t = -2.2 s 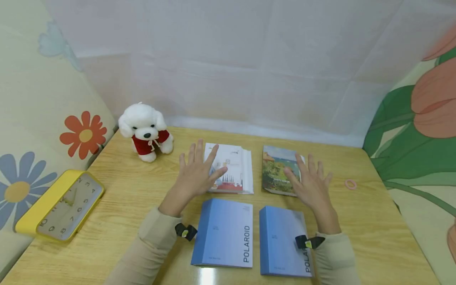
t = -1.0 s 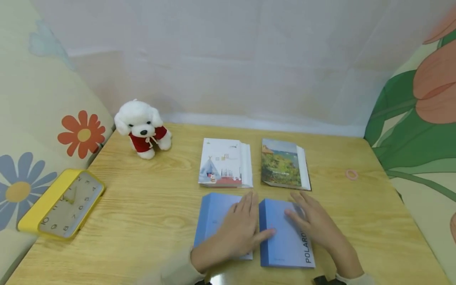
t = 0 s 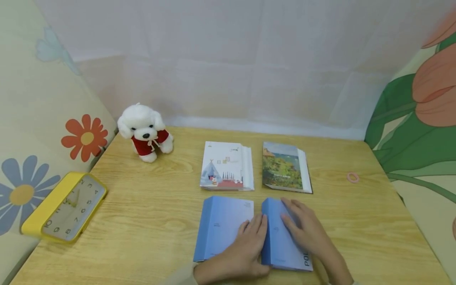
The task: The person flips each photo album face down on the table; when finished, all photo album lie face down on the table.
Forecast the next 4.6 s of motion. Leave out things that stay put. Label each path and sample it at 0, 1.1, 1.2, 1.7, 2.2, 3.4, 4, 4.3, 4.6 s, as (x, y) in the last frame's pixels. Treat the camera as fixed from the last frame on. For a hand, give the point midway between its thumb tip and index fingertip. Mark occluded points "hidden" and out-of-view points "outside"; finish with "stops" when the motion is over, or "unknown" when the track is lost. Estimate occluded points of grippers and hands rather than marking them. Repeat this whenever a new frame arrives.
blue Polaroid photo album: (287, 234) (285, 225) (286, 225) (292, 226) (299, 232) stops
left hand: (256, 238) (273, 231) (273, 233) (272, 236) (276, 241) (208, 224) (201, 233) (201, 229) (206, 230)
right hand: (266, 204) (276, 195) (276, 196) (282, 201) (294, 210) (236, 199) (222, 207) (217, 204) (216, 199)

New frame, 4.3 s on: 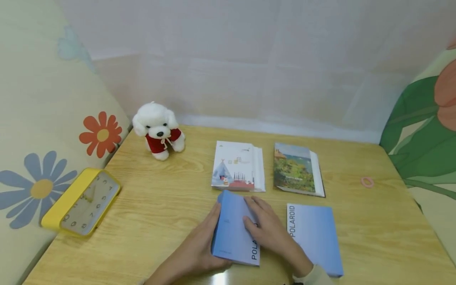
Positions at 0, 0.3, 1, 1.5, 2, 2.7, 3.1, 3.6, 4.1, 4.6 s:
blue Polaroid photo album: (237, 228) (236, 225) (242, 223) (242, 224) (251, 223) (237, 225) stops
left hand: (213, 228) (218, 230) (234, 231) (233, 231) (232, 231) (218, 234) (222, 233) (271, 174) (267, 177) (263, 171)
right hand: (229, 204) (228, 199) (238, 191) (236, 194) (243, 194) (236, 212) (243, 208) (288, 148) (283, 151) (279, 151)

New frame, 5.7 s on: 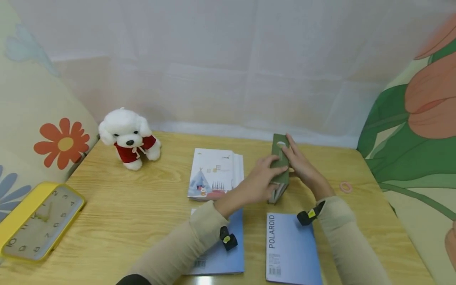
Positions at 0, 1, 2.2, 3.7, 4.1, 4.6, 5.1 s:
green landscape photo album: (279, 168) (277, 168) (274, 180) stops
white photo album with tent illustration: (216, 174) (216, 174) (216, 174) (215, 172) (212, 167) (218, 163) (218, 163)
left hand: (268, 175) (255, 180) (220, 174) (183, 177) (185, 171) (199, 174) (207, 177)
right hand: (270, 139) (270, 147) (246, 152) (207, 154) (205, 142) (212, 135) (213, 136)

